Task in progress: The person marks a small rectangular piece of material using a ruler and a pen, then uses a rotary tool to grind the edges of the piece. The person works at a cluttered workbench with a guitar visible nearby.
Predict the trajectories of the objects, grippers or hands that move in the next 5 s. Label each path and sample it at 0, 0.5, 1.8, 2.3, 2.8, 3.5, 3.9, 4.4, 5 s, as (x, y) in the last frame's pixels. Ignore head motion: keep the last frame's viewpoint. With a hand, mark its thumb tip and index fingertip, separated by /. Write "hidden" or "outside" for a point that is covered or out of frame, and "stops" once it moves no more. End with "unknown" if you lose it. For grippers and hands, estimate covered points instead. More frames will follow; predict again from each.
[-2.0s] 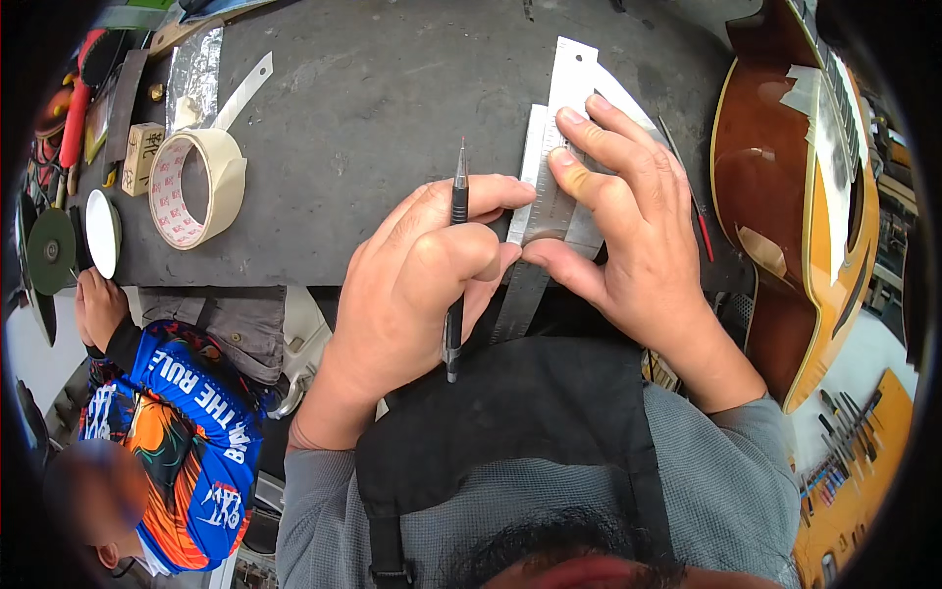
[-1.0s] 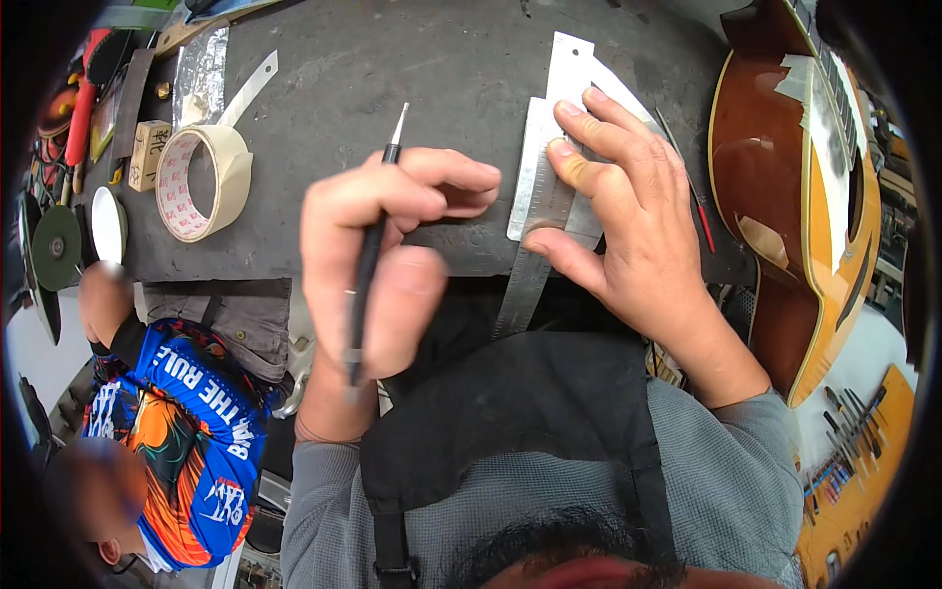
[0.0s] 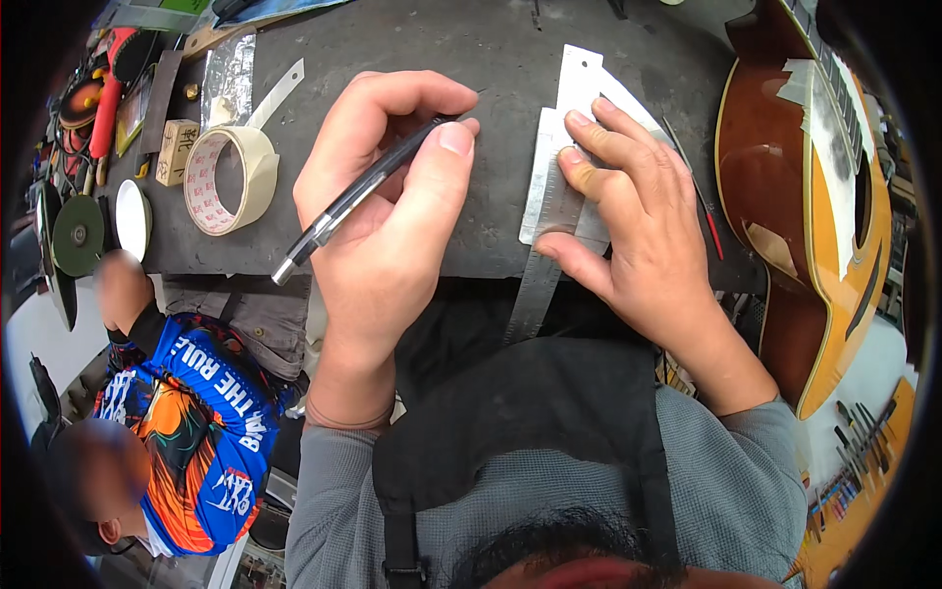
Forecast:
black mechanical pen: (374, 180) (389, 177) (479, 199) (470, 204) (482, 222) (502, 219) (492, 251) (478, 297) (471, 320)
steel ruler: (556, 216) (559, 217) (544, 207) (538, 202) (548, 208) (561, 216) (558, 216) stops
left hand: (455, 129)/(458, 94) (465, 134)/(435, 126) (520, 149)/(514, 134) (511, 152)/(498, 143) (522, 165)/(515, 160) (539, 168)/(532, 167) (532, 194)/(525, 195) (520, 232)/(516, 234) (509, 255)/(507, 257)
right hand: (554, 242)/(568, 163) (557, 245)/(568, 162) (540, 246)/(556, 166) (544, 234)/(548, 160) unknown

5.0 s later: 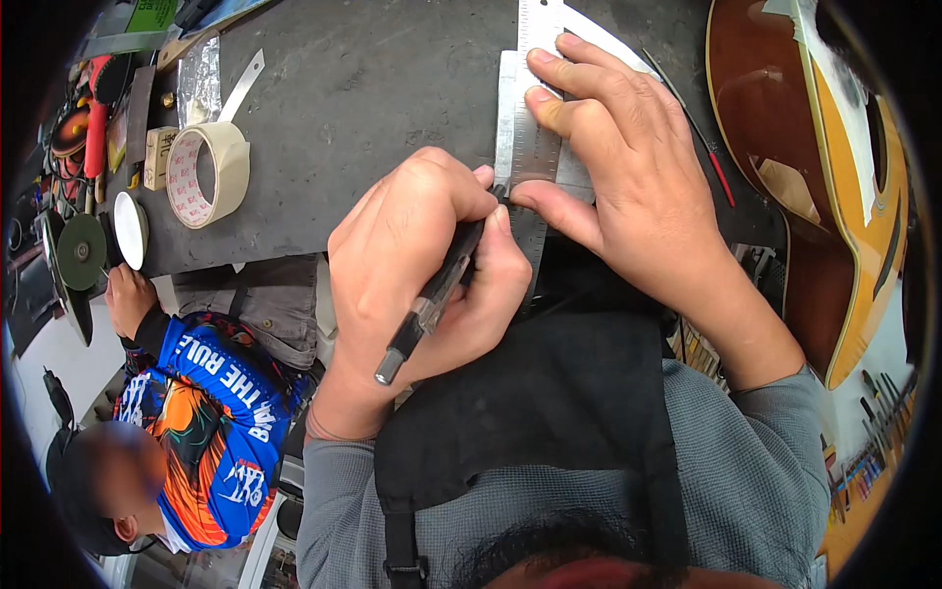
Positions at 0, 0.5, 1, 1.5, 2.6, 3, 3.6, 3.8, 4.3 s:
black mechanical pen: (443, 284) (445, 282) (406, 202) (418, 170) (437, 288) (478, 27) (511, 5) outside (364, 183)
left hand: (481, 210)/(474, 211) (484, 213)/(474, 215) (476, 168)/(461, 166) (490, 160)/(477, 136) (493, 205)/(488, 206) (519, 81)/(502, 67) (519, 31)/(499, 23) (488, 20)/(479, 15) (395, 156)/(382, 139)
right hand: (536, 192)/(538, 104) (537, 189)/(539, 101) (527, 190)/(527, 102) (528, 194)/(528, 109) (537, 193)/(538, 106) (537, 195)/(545, 109) (532, 196)/(536, 102) (532, 193)/(538, 101) (576, 157)/(532, 93)

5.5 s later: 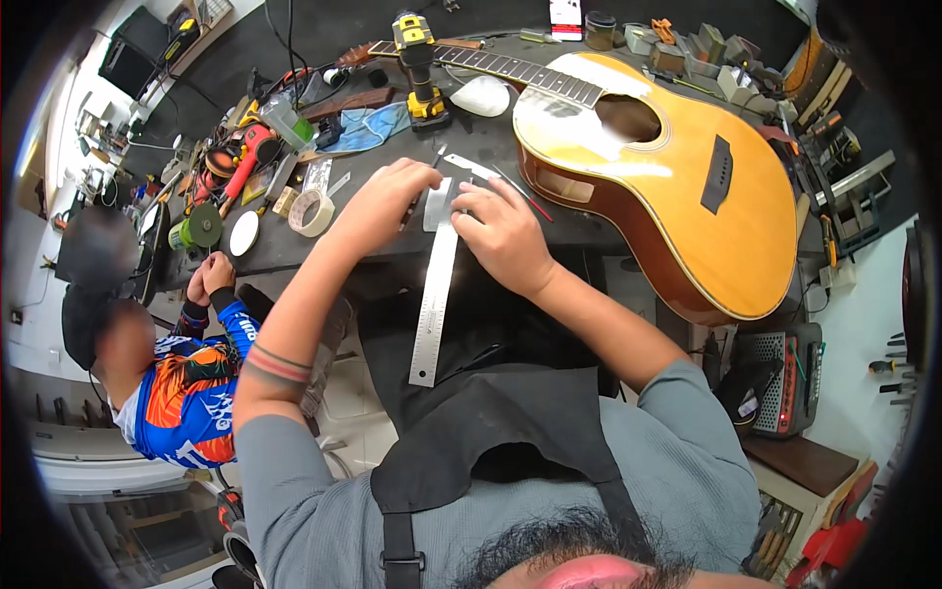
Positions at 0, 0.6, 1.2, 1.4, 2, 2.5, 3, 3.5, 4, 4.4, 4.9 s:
black mechanical pen: (419, 193) (423, 188) (367, 174) (372, 206) (387, 220) (379, 218) (307, 227) (301, 223) (305, 230) (306, 240) (387, 243)
steel ruler: (440, 269) (517, 327) (482, 294) (480, 269) (470, 241) (465, 242) (460, 248) (461, 244) (464, 245) (457, 249) (441, 255)
small silvery rectangular plate: (445, 206) (443, 203) (425, 178) (428, 187) (436, 202) (439, 211) stops
left hand: (407, 202)/(430, 183) (418, 206)/(435, 183) (401, 176)/(386, 164) (402, 199)/(386, 189) (414, 211)/(399, 205) (393, 205)/(392, 202) (270, 200)/(285, 194) (239, 211)/(279, 210) (245, 215)/(275, 218) (249, 213)/(283, 194) (409, 258)/(397, 251)
right hand: (465, 227)/(465, 223) (523, 257)/(530, 252) (489, 238)/(492, 231) (490, 229)/(492, 223) (490, 216)/(491, 212) (490, 214)/(492, 205) (488, 216)/(488, 206) (489, 216)/(490, 206) (491, 217)/(491, 208) (490, 218)/(491, 211) (469, 219)/(474, 217)

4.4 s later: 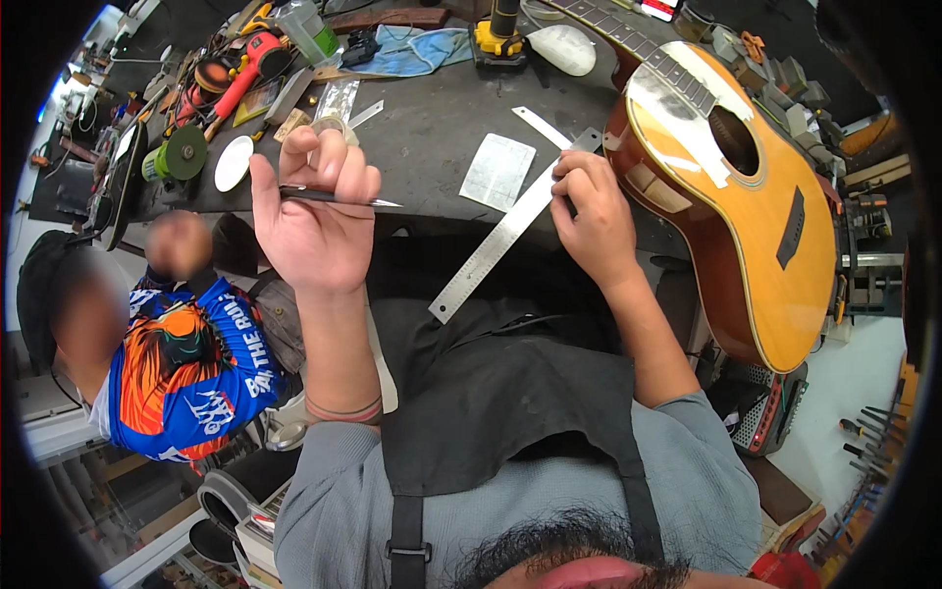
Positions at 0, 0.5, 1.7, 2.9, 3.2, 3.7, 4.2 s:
black mechanical pen: (333, 197) (437, 207) (450, 230) (455, 222) stops
steel ruler: (514, 224) (496, 229) (501, 187) (487, 212) stops
left hand: (249, 150)/(308, 128) (464, 231)/(448, 219) (468, 238)/(454, 236) (474, 239)/(447, 238) stops
right hand: (558, 195)/(566, 190) (537, 193)/(548, 194) (502, 218)/(509, 154) (499, 223)/(503, 161) stops

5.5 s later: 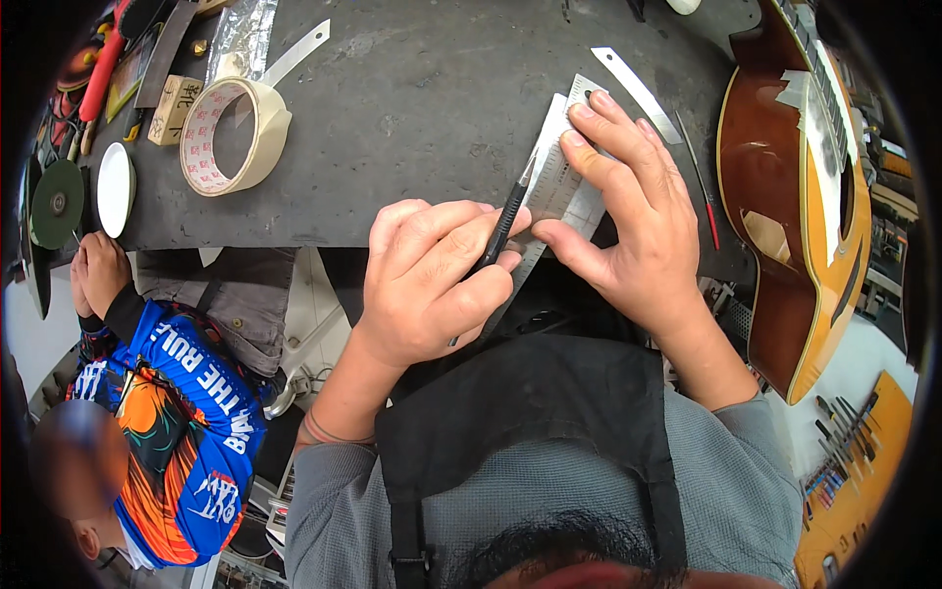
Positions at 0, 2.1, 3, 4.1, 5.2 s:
black mechanical pen: (495, 244) (476, 234) (484, 237) stops
left hand: (508, 255)/(485, 278) (488, 238)/(457, 269) (499, 242)/(478, 269) stops

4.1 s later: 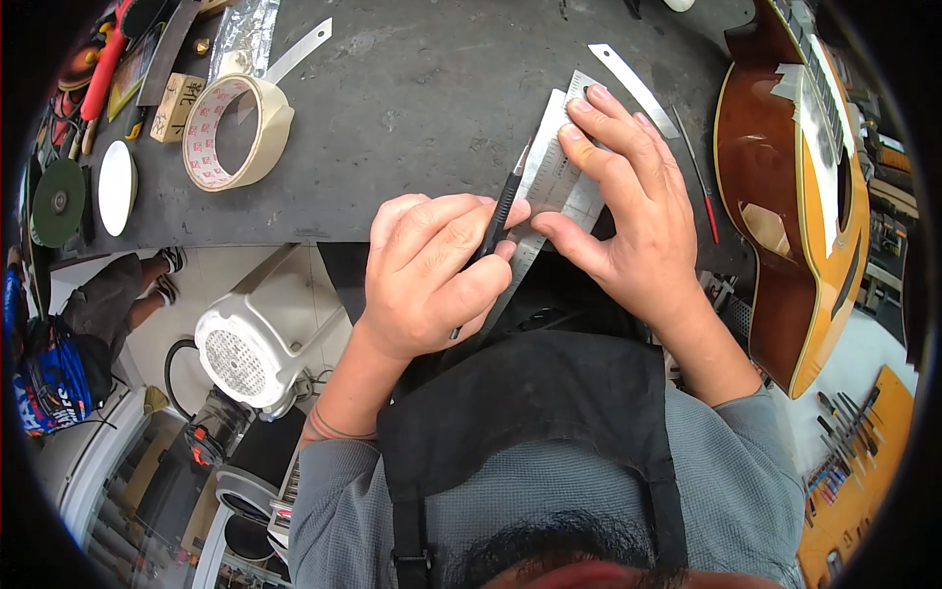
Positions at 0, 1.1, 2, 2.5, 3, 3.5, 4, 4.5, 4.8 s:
black mechanical pen: (493, 236) (493, 235) (494, 229) (447, 160) (473, 156) (495, 172) (503, 185) (502, 180) (499, 189)
steel ruler: (540, 218) (538, 219) (538, 218) (531, 220) (533, 216) (532, 226) (525, 239) stops
left hand: (502, 241)/(483, 267) (502, 241)/(486, 264) (503, 241)/(498, 253) (494, 145)/(496, 96) (530, 118)/(516, 117) (537, 129)/(524, 128) (540, 133)/(531, 132) (543, 129)/(534, 127) (539, 137)/(526, 136)

